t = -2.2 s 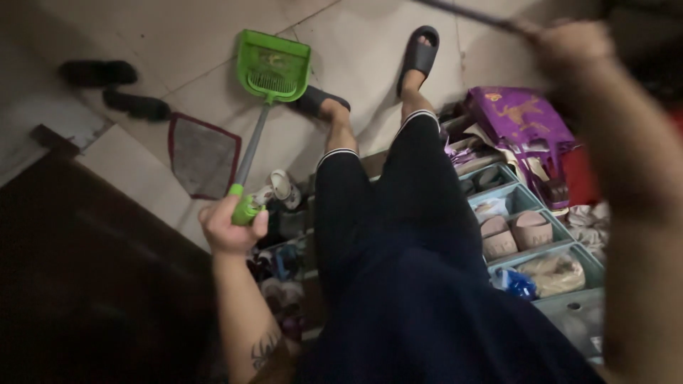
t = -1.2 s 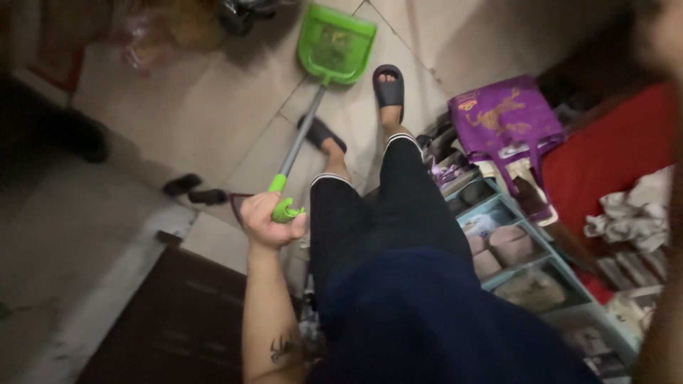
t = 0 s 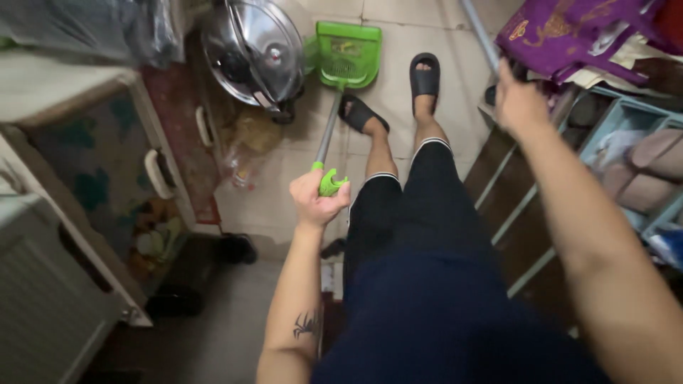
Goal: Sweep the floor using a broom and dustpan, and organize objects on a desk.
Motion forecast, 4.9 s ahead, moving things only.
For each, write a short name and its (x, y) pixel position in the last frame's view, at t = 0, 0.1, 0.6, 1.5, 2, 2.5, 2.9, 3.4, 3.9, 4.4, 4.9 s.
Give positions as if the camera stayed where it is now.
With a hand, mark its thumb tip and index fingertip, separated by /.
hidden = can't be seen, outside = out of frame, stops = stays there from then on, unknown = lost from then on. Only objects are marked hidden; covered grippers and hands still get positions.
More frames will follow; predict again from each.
green long-handled dustpan: (348, 57) (352, 54) (370, 56) (372, 62) (384, 63) (375, 69) (368, 75) (382, 91) (376, 158) (364, 186) (364, 197)
green broom with gray handle: (480, 34) (468, 52) (505, 54) (482, 96) (476, 93) (473, 112) (473, 83) (472, 103) (448, 143) (446, 174) (458, 188)
left hand: (348, 182)/(326, 185) (348, 178)/(330, 178) (368, 162)/(346, 166) (372, 155)/(348, 158) (394, 157)/(364, 156) (396, 166)/(364, 165) (388, 178)/(357, 177) (393, 174)/(360, 174) (381, 257)/(353, 257) (356, 272)/(334, 276) (357, 268)/(332, 270)
right hand: (501, 90)/(505, 61) (491, 120)/(494, 93) (524, 119)/(528, 92) (549, 181)/(548, 157) (494, 172)/(504, 177) (509, 186)/(521, 188) (496, 141)/(511, 141) (490, 158)/(500, 137) (465, 187)/(467, 162) (495, 243)/(487, 218) (485, 248)/(486, 227)

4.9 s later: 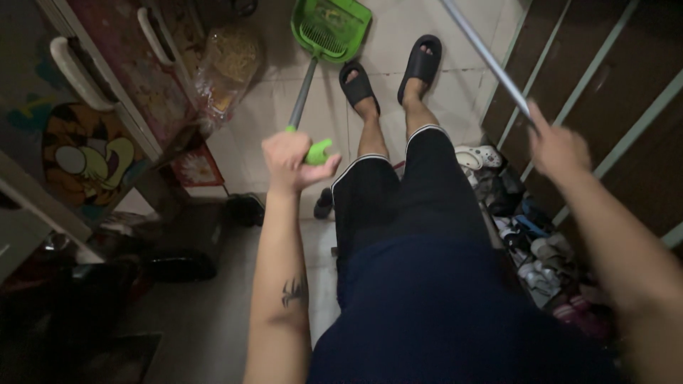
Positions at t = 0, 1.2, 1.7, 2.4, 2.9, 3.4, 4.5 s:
green long-handled dustpan: (331, 29) (343, 65) (346, 68) (322, 77) (314, 88) (290, 98) (272, 157)
green broom with gray handle: (486, 53) (472, 90) (477, 125) (403, 130) (487, 98) (472, 89) (420, 113)
left hand: (339, 153)/(303, 158) (381, 170)/(347, 157) (373, 169)/(335, 155) (354, 173)/(315, 164) (340, 189)/(302, 183) (313, 186)/(277, 181) (286, 240)/(277, 242)
right hand: (530, 133)/(531, 103) (474, 178)/(488, 150) (494, 196)/(501, 170) (429, 198)/(434, 172) (506, 176)/(517, 141) (482, 168)/(496, 141) (454, 165)/(453, 131)

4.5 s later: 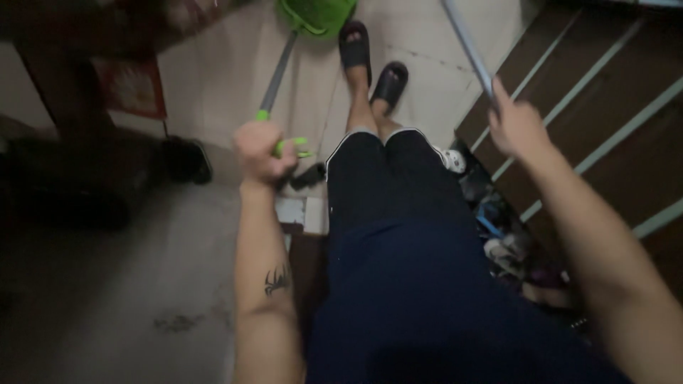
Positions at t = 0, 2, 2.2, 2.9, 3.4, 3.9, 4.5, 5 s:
green long-handled dustpan: (314, 15) (311, 60) (320, 65) (345, 78) (394, 120) (413, 178) (410, 201) (400, 197)
green broom with gray handle: (468, 48) hidden (474, 105) (464, 106) (443, 139) (477, 142) (432, 168) (488, 144)
left hand: (292, 142)/(277, 143) (238, 178)/(229, 180) (241, 176)/(232, 180) (287, 192)/(267, 193) (386, 240)/(356, 236) (431, 240)/(411, 231) (444, 247)/(416, 240) (422, 255)/(400, 249)

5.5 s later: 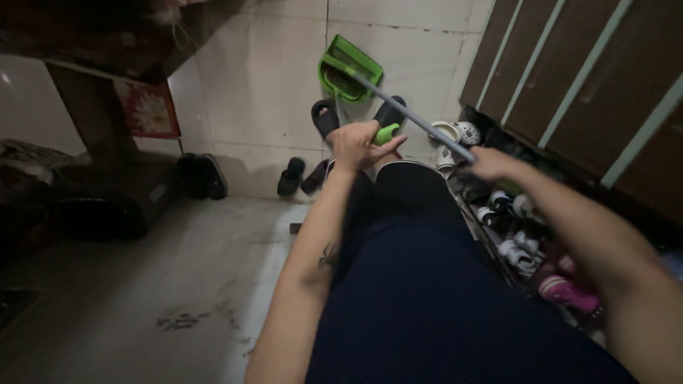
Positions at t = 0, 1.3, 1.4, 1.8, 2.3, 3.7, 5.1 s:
green long-handled dustpan: (349, 74) (341, 87) (345, 83) outside outside hidden hidden
green broom with gray handle: (411, 115) (422, 101) (436, 83) (483, 3) outside outside hidden
left hand: (404, 138)/(372, 142) (396, 139)/(367, 145) (392, 131)/(362, 137) (375, 58)/(325, 71) outside unknown
right hand: (467, 172)/(469, 165) (486, 192)/(488, 181) (484, 187)/(488, 178) (484, 115)/(486, 109) outside outside outside

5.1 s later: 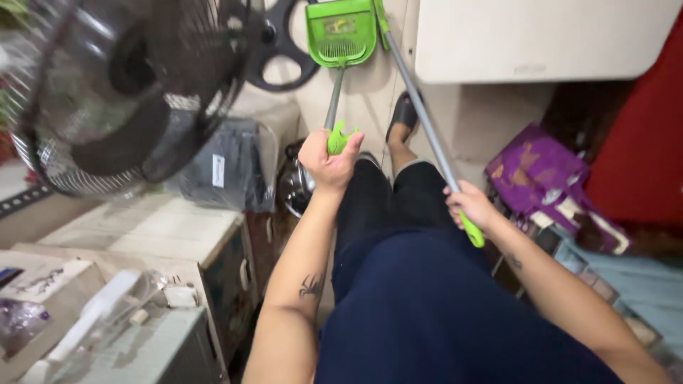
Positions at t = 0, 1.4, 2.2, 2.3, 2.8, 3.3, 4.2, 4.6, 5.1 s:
green long-handled dustpan: (340, 34) outside hidden hidden hidden hidden outside outside hidden
green broom with gray handle: (419, 109) outside outside outside outside outside outside outside outside
left hand: (363, 131)/(337, 141) outside unknown
right hand: (449, 199)/(446, 192) outside outside outside outside outside outside outside outside

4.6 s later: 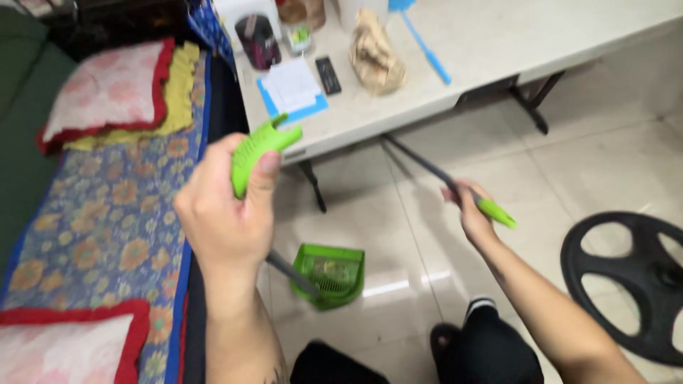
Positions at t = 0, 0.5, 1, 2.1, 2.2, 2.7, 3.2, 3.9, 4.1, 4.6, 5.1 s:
green long-handled dustpan: (328, 275) (309, 298) (307, 310) (285, 294) (284, 299) (293, 312) (299, 298) (321, 279) (322, 280) (321, 281) (330, 280)
green broom with gray handle: (425, 165) (392, 169) (463, 217) (458, 233) (447, 221) (353, 150) (392, 185) (397, 165) (365, 152) (454, 235) (514, 219)
left hand: (273, 151)/(248, 146) (264, 177)/(238, 171) (238, 182)/(217, 170) (213, 180)/(198, 163) (214, 179)/(200, 161) (245, 191)/(217, 181) (233, 223)/(210, 207) (299, 270)/(301, 275) (300, 272)/(301, 279) (304, 274)/(304, 287) (302, 269)/(304, 282)
right hand: (461, 185)/(451, 184) (422, 187)/(417, 186) (542, 256)/(527, 240) (552, 275)/(538, 276) (525, 260)/(512, 255) (356, 155)/(351, 159) (429, 206)/(423, 209) (442, 179)/(438, 180) (383, 155)/(377, 150) (529, 252)/(515, 253) (616, 268)/(605, 269)

